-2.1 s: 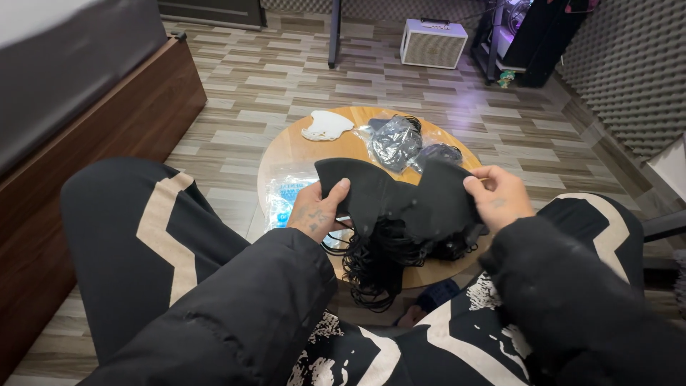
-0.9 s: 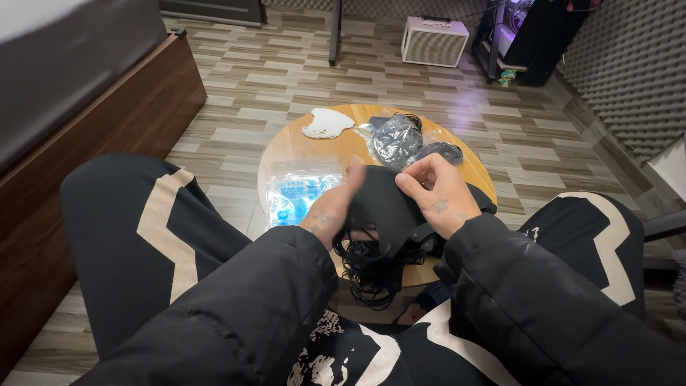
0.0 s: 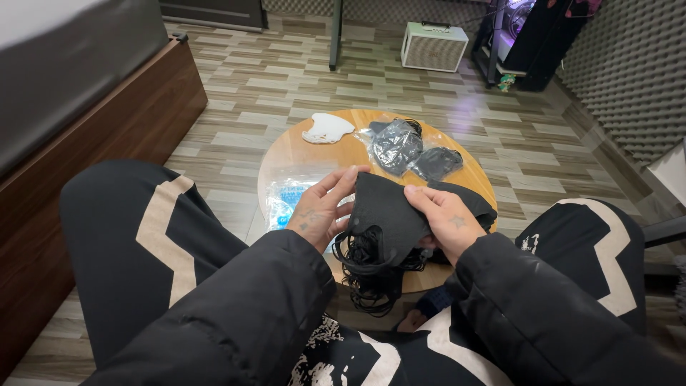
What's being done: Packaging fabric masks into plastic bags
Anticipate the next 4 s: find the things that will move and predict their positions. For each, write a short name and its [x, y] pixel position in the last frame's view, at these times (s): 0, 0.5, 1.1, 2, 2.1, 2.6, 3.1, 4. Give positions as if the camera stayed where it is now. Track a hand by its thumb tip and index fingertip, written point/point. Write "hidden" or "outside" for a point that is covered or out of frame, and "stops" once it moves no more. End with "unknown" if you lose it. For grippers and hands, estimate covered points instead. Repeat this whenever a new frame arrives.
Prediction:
stack of black fabric masks: [386, 212] [382, 203] [373, 198] [370, 195] [364, 192] [364, 195] [378, 207] [384, 214]
black fabric mask: hidden hidden [434, 213] [439, 199] [445, 196] [384, 202] [385, 211] hidden
left hand: [357, 169]/[367, 170] [380, 201]/[378, 211] [368, 193]/[365, 201] [365, 190]/[363, 200] [362, 186]/[360, 198] [373, 192]/[370, 201] [374, 183]/[377, 200] [351, 171]/[365, 171]
right hand: [405, 191]/[400, 207] [419, 172]/[414, 195] [414, 225]/[436, 197] [465, 178]/[468, 175] [480, 177]/[484, 172] [393, 181]/[402, 176] [396, 183]/[406, 174] [403, 193]/[393, 205]

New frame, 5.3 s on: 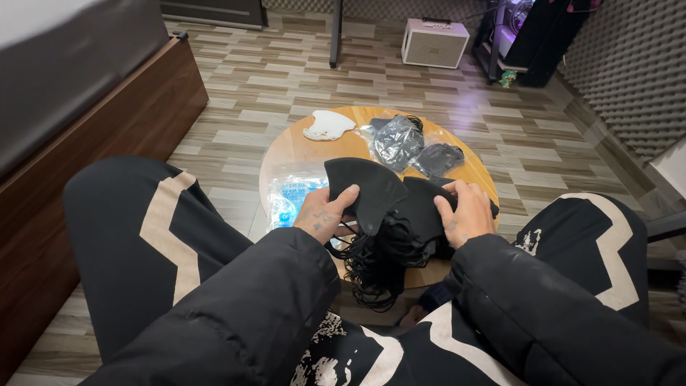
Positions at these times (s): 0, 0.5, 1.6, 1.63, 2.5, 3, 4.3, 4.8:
stack of black fabric masks: [367, 191] [358, 186] [382, 203] [382, 203] [384, 208] [373, 196] [361, 181] [373, 197]
black fabric mask: [427, 204] [441, 207] [387, 206] [387, 206] hidden hidden hidden hidden
left hand: [359, 187]/[358, 193] [352, 181]/[351, 190] [381, 181]/[382, 202] [381, 182]/[382, 203] [348, 160]/[361, 164] [360, 184]/[358, 196] [359, 179]/[361, 192] [377, 190]/[377, 205]
right hand: [437, 199]/[445, 195] [454, 187]/[449, 183] [400, 180]/[410, 174] [401, 179]/[410, 174] [400, 185]/[395, 199] [420, 179]/[424, 185] [395, 188]/[397, 182] [395, 182]/[403, 179]

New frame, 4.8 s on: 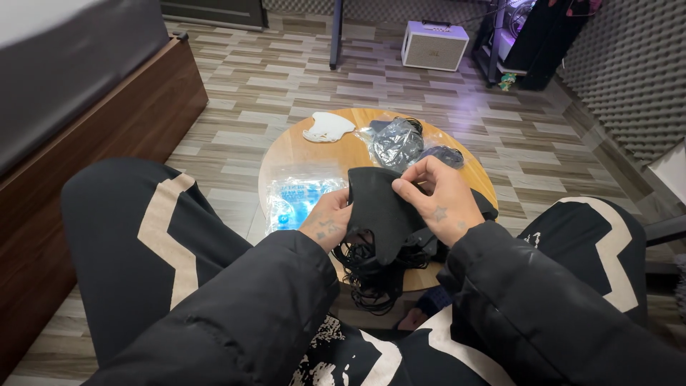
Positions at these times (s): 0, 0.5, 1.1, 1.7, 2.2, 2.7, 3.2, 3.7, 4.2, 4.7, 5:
stack of black fabric masks: [373, 199] [381, 208] [382, 207] [386, 204] [362, 190] [362, 192] [362, 193] [363, 193] [353, 181] [364, 197] [371, 201]
black fabric mask: hidden hidden hidden hidden [424, 211] [424, 211] [429, 211] [429, 208] [402, 221] [383, 203] [382, 205]
left hand: [377, 192]/[377, 207] [376, 184]/[378, 198] [348, 166]/[356, 167] [351, 176]/[352, 184] [355, 180]/[352, 194] [357, 183]/[354, 195] [357, 183]/[356, 195] [357, 184]/[354, 195] [358, 179]/[354, 194] [371, 188]/[370, 205] [371, 183]/[372, 205]
right hand: [395, 185]/[403, 181] [401, 181]/[399, 188] [408, 186]/[399, 194] [414, 196]/[419, 191] [413, 222]/[429, 196] [420, 220]/[441, 190] [436, 210]/[445, 197] [442, 194]/[450, 192] [405, 193]/[403, 185] [393, 184]/[404, 181] [394, 183]/[404, 178]

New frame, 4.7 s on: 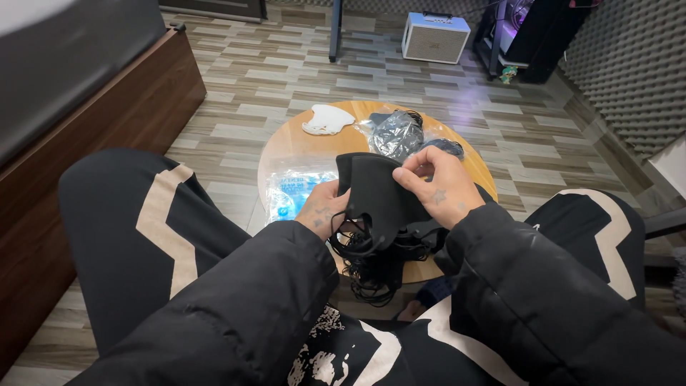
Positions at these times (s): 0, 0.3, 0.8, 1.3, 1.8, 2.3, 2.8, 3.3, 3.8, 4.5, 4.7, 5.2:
stack of black fabric masks: [364, 190] [372, 194] [381, 199] [384, 204] [383, 201] [362, 191] [363, 191] [361, 188] [354, 182] [373, 197] [376, 199] [383, 205]
black fabric mask: hidden hidden hidden hidden hidden [425, 203] [425, 203] [429, 200] [427, 214] [382, 201] [383, 202] hidden
left hand: [371, 181]/[371, 198] [372, 176]/[372, 199] [378, 174]/[377, 188] [350, 155]/[362, 159] [340, 151]/[368, 159] [358, 180]/[353, 191] [358, 180]/[353, 190] [356, 179]/[351, 189] [350, 170]/[345, 183] [373, 174]/[374, 199] [367, 139]/[371, 181] [384, 182]/[381, 196]
right hand: [394, 177]/[406, 174] [395, 176]/[405, 171] [402, 169]/[395, 182] [405, 177]/[395, 193] [407, 176]/[397, 193] [424, 209]/[437, 188] [428, 214]/[450, 192] [444, 188]/[443, 180] [435, 190]/[430, 177] [398, 177]/[405, 173] [398, 178]/[406, 172] [400, 181]/[397, 192]

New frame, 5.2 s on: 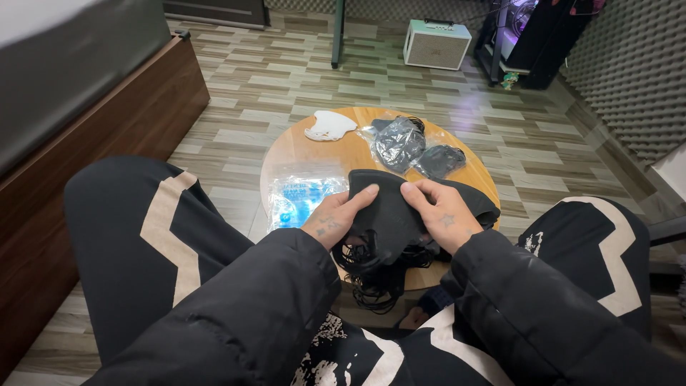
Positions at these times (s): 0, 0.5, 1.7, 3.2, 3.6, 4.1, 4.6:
stack of black fabric masks: [385, 210] [385, 213] [368, 191] [372, 199] [378, 201] [386, 199] [384, 207]
black fabric mask: hidden hidden [428, 210] [382, 204] [385, 204] hidden hidden
left hand: [385, 188]/[382, 201] [356, 168]/[362, 171] [366, 185]/[359, 193] [376, 196]/[371, 203] [355, 152]/[378, 187] [365, 162]/[363, 164] [352, 161]/[362, 163]
right hand: [402, 186]/[398, 197] [401, 190]/[391, 200] [415, 223]/[440, 194] [394, 182]/[407, 178] [399, 178]/[412, 174] [401, 172]/[399, 186] [398, 182]/[392, 198]

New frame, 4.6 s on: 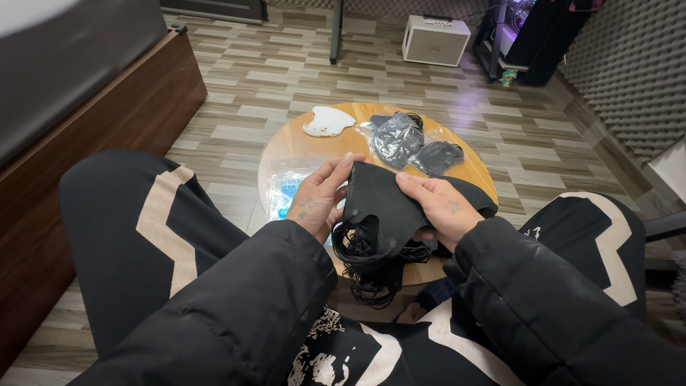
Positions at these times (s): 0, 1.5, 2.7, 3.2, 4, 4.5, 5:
stack of black fabric masks: [383, 204] [364, 193] [376, 196] [387, 203] [390, 203] [365, 189] [366, 190]
black fabric mask: hidden [428, 206] [383, 203] hidden hidden hidden hidden
left hand: [351, 157]/[361, 159] [361, 186]/[357, 195] [374, 169]/[375, 184] [353, 155]/[355, 168] [385, 177]/[381, 185] [356, 182]/[353, 190] [356, 182]/[352, 190]
right hand: [397, 178]/[391, 194] [436, 209]/[449, 193] [405, 182]/[413, 178] [401, 182]/[398, 187] [399, 174]/[397, 181] [418, 217]/[437, 194] [424, 215]/[453, 189]

